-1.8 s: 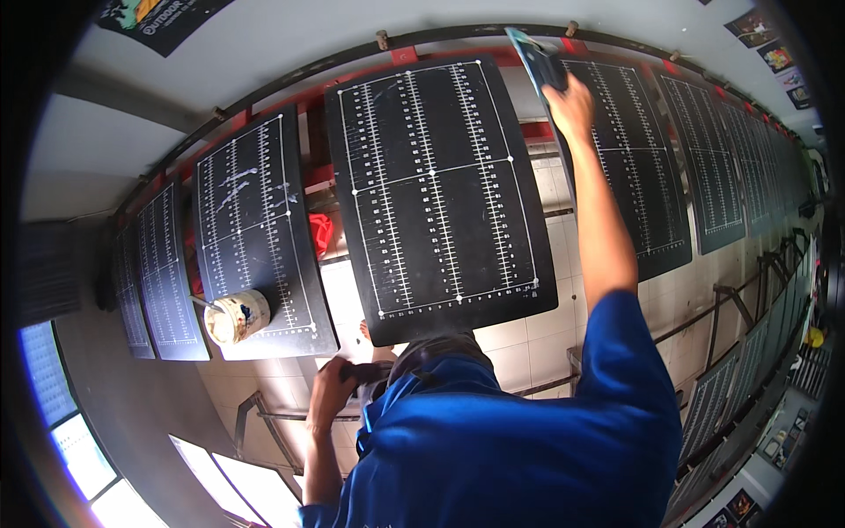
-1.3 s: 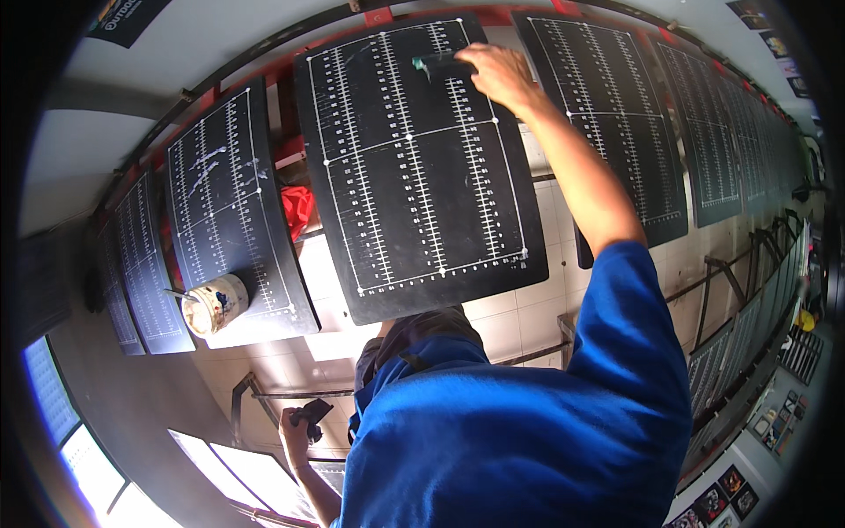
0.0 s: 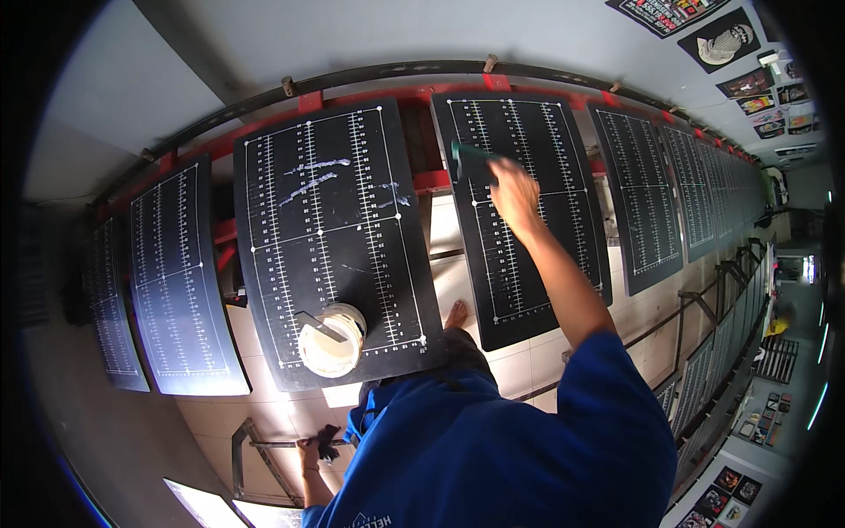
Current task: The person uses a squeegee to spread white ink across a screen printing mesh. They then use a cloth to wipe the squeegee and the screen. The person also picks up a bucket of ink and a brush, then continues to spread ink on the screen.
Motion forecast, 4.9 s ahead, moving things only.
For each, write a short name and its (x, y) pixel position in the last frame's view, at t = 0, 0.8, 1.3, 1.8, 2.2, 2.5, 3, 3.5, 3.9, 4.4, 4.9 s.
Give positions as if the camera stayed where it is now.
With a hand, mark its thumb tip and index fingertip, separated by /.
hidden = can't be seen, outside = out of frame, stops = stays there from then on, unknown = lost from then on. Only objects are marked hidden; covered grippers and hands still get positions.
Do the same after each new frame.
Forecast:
green-bladed black squeegee: (475, 164) (539, 332) (419, 330) (413, 339) stops
dark purple cloth: (325, 441) (273, 422) (170, 363) (172, 342) (171, 353) stops
white ink bucket: (333, 339) (333, 339) (333, 339) (333, 339) (333, 339) (333, 339) (333, 339) (348, 318) (349, 329) (319, 309) (230, 313)
long flat ink spatula: (318, 326) (318, 326) (318, 326) (318, 326) (318, 326) (318, 326) (319, 329) (368, 307) (379, 334) (389, 284) (319, 246)
left hand: (316, 435)/(308, 435) (264, 422)/(260, 419) (166, 374)/(159, 374) (177, 353)/(153, 336) (154, 362)/(141, 355) (190, 361)/(180, 352) (334, 347)/(318, 310) (357, 342)/(323, 290) (357, 343)/(332, 289) (338, 333)/(305, 281) (272, 336)/(235, 305)
right hand: (499, 188)/(496, 168) (536, 339)/(536, 326) (434, 324)/(437, 310) (465, 343)/(478, 326) unknown

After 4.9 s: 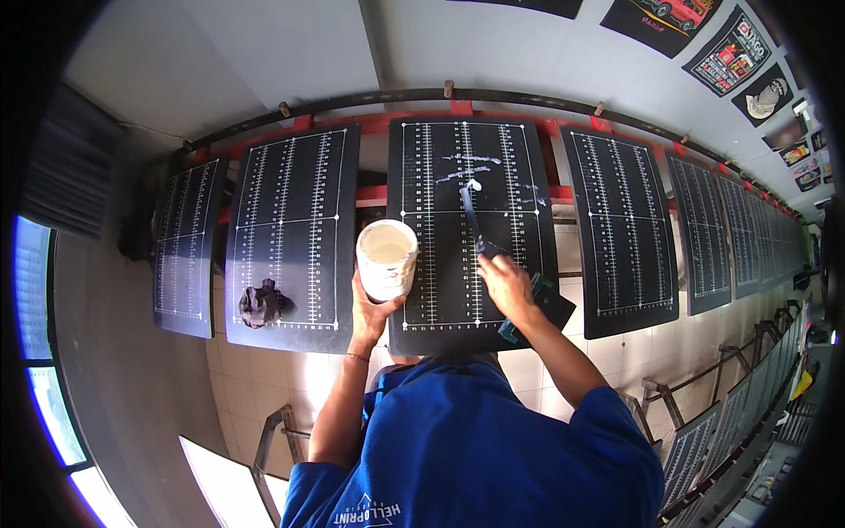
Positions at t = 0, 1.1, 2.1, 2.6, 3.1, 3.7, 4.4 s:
white ink bucket: (387, 259) (383, 271) (367, 244) (278, 245) (220, 253) (173, 274) hidden
long flat ink spatula: (473, 223) (443, 269) (492, 256) (450, 279) (239, 233) hidden hidden
left hand: (406, 299)/(367, 265) (384, 297)/(347, 251) (387, 287)/(350, 253) (297, 283)/(265, 244) (241, 286)/(214, 249) (190, 284)/(182, 273) (214, 330)/(215, 327)
right hand: (482, 271)/(483, 257) (478, 261)/(473, 259) (490, 302)/(492, 285) (487, 317)/(492, 298) (238, 232)/(248, 214) (332, 305)/(338, 298) (320, 324)/(331, 316)

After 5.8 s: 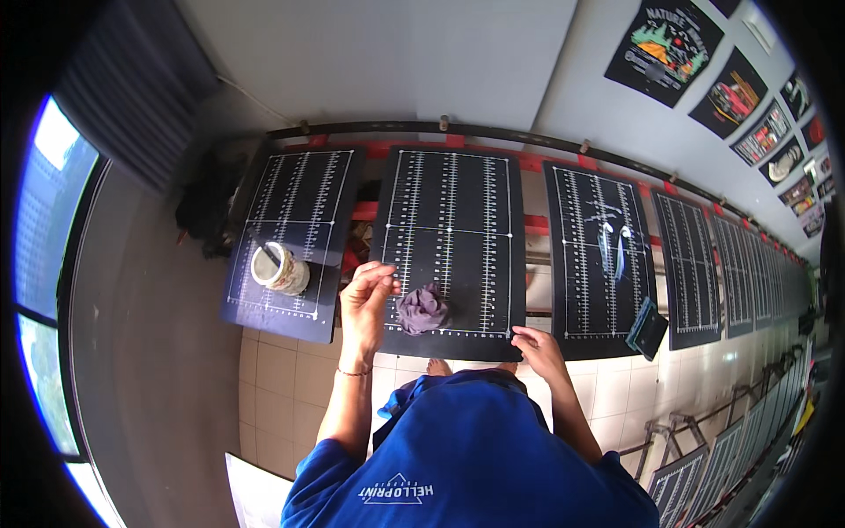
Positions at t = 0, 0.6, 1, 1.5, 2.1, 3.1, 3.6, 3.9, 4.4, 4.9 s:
green-bladed black squeegee: (647, 329) (647, 329) (647, 329) (650, 326) (632, 332) (617, 224) (612, 308) (590, 303) (585, 259) (581, 204)
dark purple cloth: (422, 309) (422, 309) (422, 309) (422, 309) (422, 309) (451, 294) (462, 291) (464, 297) (432, 319) (461, 319)
left hand: (388, 281)/(390, 270) (374, 281)/(372, 275) (358, 292)/(357, 272) (367, 300)/(366, 300) (378, 326)/(368, 321) (456, 308)/(433, 293) (475, 309)/(454, 294) (470, 314)/(453, 295) (433, 334)/(418, 326) (461, 334)/(448, 329)
right hand: (514, 338)/(514, 328) (514, 334)/(513, 324) (520, 339)/(520, 329) (634, 334)/(636, 329) (644, 340)/(650, 345) (629, 234)/(631, 229) (620, 328)/(627, 308) (598, 328)/(599, 303) (597, 277)/(593, 256) (595, 216)/(594, 213)

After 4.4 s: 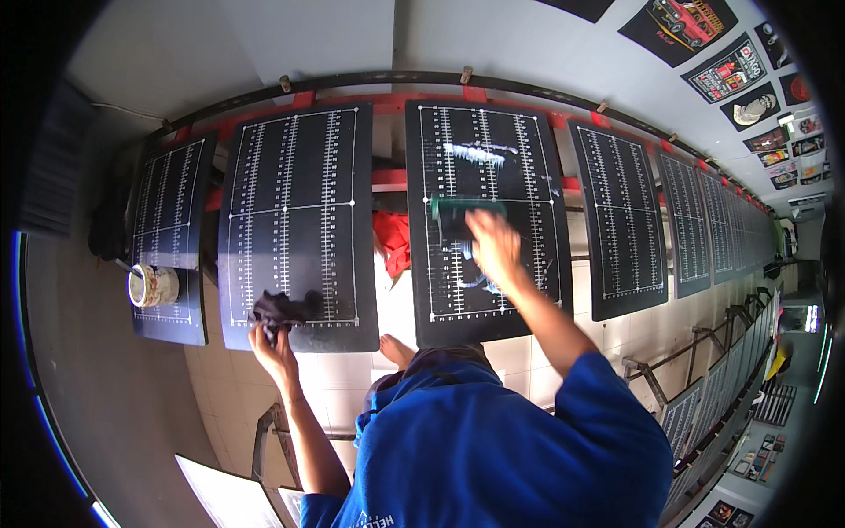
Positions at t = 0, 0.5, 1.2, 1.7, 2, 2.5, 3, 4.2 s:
green-bladed black squeegee: (466, 218) (468, 145) (474, 263) (454, 210) (445, 206) (524, 173) (475, 116) (513, 171)
dark purple cloth: (277, 313) (302, 312) (295, 298) stops
left hand: (281, 328)/(266, 322) (305, 328)/(291, 324) (362, 317)/(342, 289) (694, 491)/(727, 434) (612, 419)/(641, 395) (342, 352)/(337, 340) (352, 340)/(348, 326) (313, 374)/(305, 362)
right hand: (480, 241)/(471, 215) (478, 162)/(477, 158) (486, 292)/(479, 264) (470, 234)/(461, 208) (457, 235)/(449, 204) (528, 194)/(529, 179) (478, 132)/(469, 121) (509, 205)/(514, 181)

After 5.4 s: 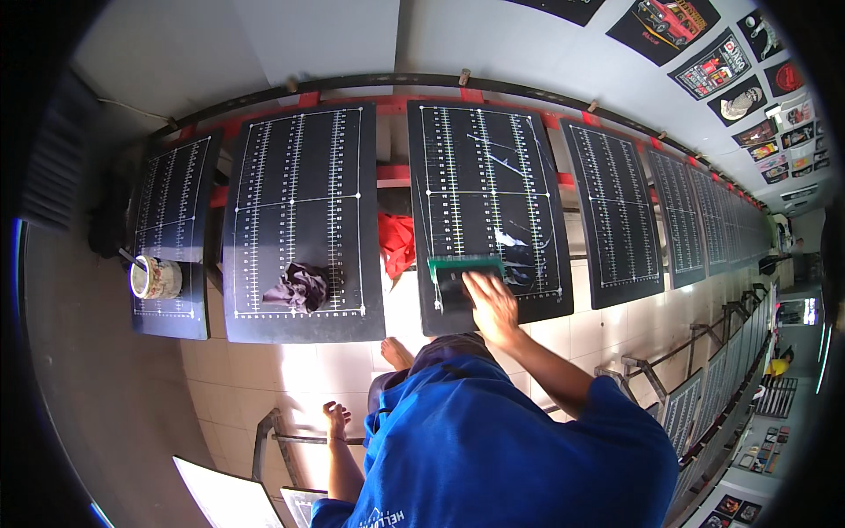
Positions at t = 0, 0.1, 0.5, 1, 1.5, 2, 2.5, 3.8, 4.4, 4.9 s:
green-bladed black squeegee: (463, 280) (452, 227) (461, 187) (493, 131) (475, 159) (526, 165) (506, 291) (524, 270) (513, 255) (482, 275)
left hand: (339, 403)/(333, 400) (338, 406)/(331, 402) (350, 409)/(344, 406) (348, 388)/(342, 385) (356, 393)/(352, 391) (341, 387)/(336, 384) (325, 350)/(324, 345) (303, 349)/(305, 347) (295, 360)/(296, 358) (307, 366)/(307, 362)
right hand: (478, 298)/(468, 275) (468, 247)/(458, 226) (473, 206)/(465, 183) (492, 139)/(493, 135) (499, 172)/(483, 160) (545, 185)/(537, 163) (513, 316)/(520, 292) (528, 299)/(533, 291) (525, 270)/(525, 270) (477, 302)/(491, 293)

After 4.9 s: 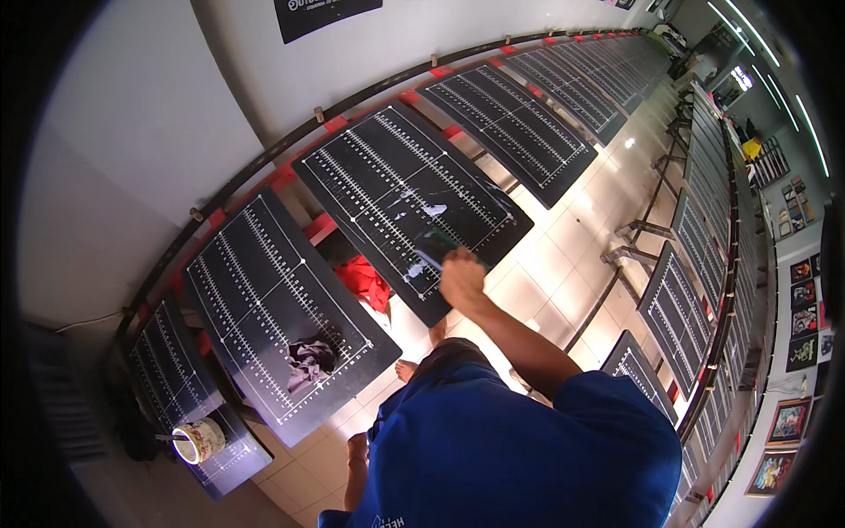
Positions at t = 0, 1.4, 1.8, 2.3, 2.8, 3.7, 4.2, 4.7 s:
green-bladed black squeegee: (438, 249) (447, 258) (443, 286) (470, 278) (508, 236) (445, 287) (375, 218) (354, 177)
left hand: (369, 428)/(367, 425) (373, 428)/(376, 426) (402, 424)/(404, 422) (430, 416)/(431, 415) (443, 428)/(445, 427) (400, 437)/(404, 436) (384, 433)/(387, 431) (403, 437)/(406, 436)
right hand: (450, 272)/(456, 258) (479, 257)/(452, 250) (469, 278)/(446, 281) (494, 270)/(472, 276) (533, 227)/(510, 230) (472, 291)/(445, 281) (401, 228)/(376, 211) (366, 184)/(359, 174)

